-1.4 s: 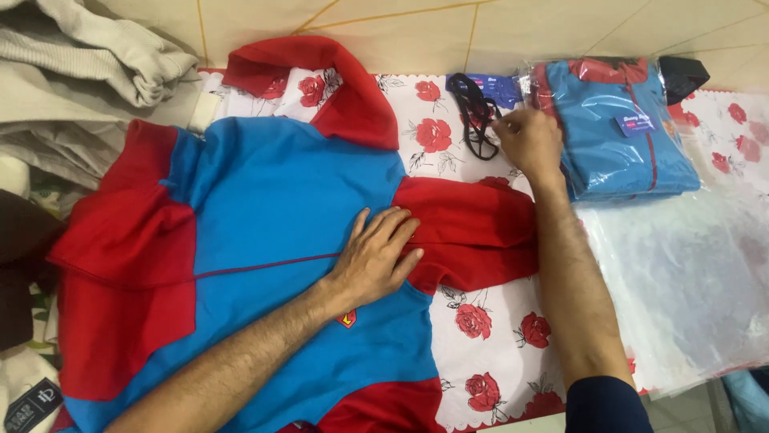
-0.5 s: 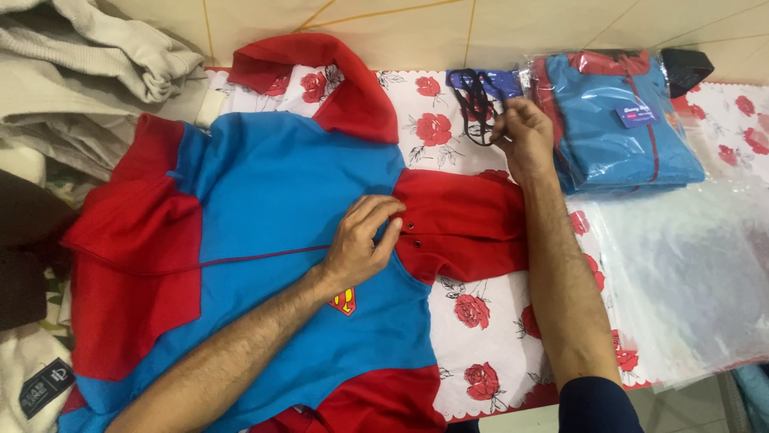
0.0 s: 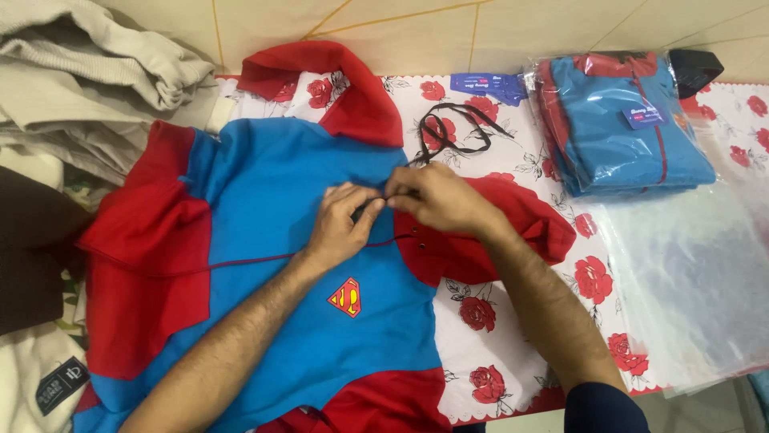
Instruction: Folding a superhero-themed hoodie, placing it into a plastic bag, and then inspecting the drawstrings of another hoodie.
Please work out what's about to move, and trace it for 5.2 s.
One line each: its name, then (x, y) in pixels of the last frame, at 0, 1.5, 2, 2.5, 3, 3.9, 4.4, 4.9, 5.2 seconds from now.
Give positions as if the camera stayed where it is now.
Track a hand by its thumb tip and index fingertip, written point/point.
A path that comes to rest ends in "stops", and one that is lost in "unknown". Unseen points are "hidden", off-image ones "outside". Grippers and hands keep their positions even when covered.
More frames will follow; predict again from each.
black drawstring: (447, 132) (337, 159) (337, 160) (340, 163) (341, 162) (335, 162) (336, 162) (347, 161) (345, 160)
left hand: (383, 201)/(385, 201) (410, 211)/(405, 167) (381, 191)/(388, 197) (387, 198)/(391, 206) (369, 185)/(370, 201) (385, 197)/(385, 210) (385, 199)/(385, 207) (365, 181)/(365, 194) (376, 190)/(376, 202)
right hand: (390, 205)/(389, 199) (404, 193)/(391, 195) (408, 193)/(398, 191) (394, 202)/(396, 203) (448, 178)/(441, 182) (403, 198)/(399, 191) (397, 200)/(392, 197) (459, 157)/(459, 151) (410, 175)/(403, 166)

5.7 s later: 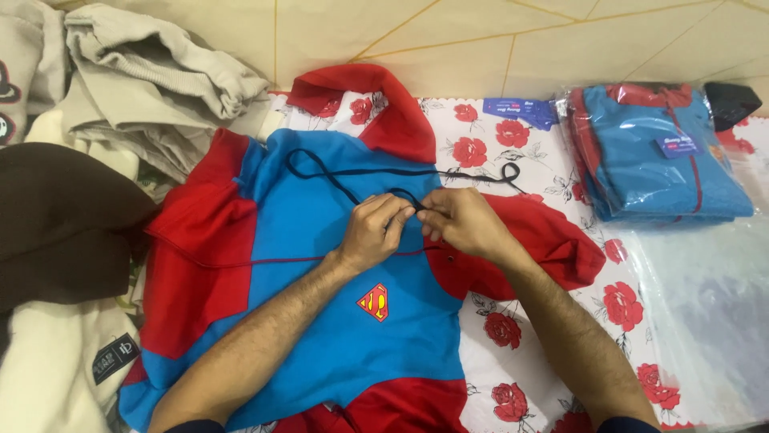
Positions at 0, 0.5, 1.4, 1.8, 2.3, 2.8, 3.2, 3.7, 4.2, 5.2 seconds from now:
black drawstring: (402, 173) (424, 175) (425, 176) (447, 174) (437, 176) (434, 179) (451, 173) (457, 176) (455, 171) (448, 173)
left hand: (414, 206)/(410, 218) (397, 188)/(396, 200) (415, 204)/(413, 216) (393, 183)/(392, 198) (411, 203)/(410, 214) (411, 202)/(407, 213) (397, 189)/(394, 202) (413, 213)/(410, 223) (396, 191)/(394, 207) (399, 194)/(393, 209)
right hand: (421, 217)/(415, 217) (494, 165)/(495, 159) (418, 207)/(417, 214) (490, 167)/(487, 162) (414, 206)/(409, 202) (445, 198)/(443, 195) (505, 165)/(505, 157) (416, 213)/(408, 215) (495, 167)/(491, 164) (470, 179)/(467, 176)

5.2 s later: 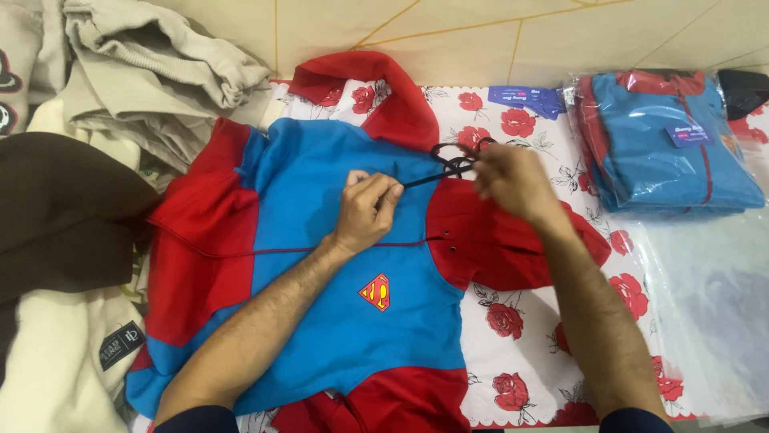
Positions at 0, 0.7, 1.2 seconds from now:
black drawstring: (454, 162) (470, 162) (455, 157)
right hand: (477, 168)/(473, 165) (428, 202)/(418, 196) (472, 168)/(474, 185)

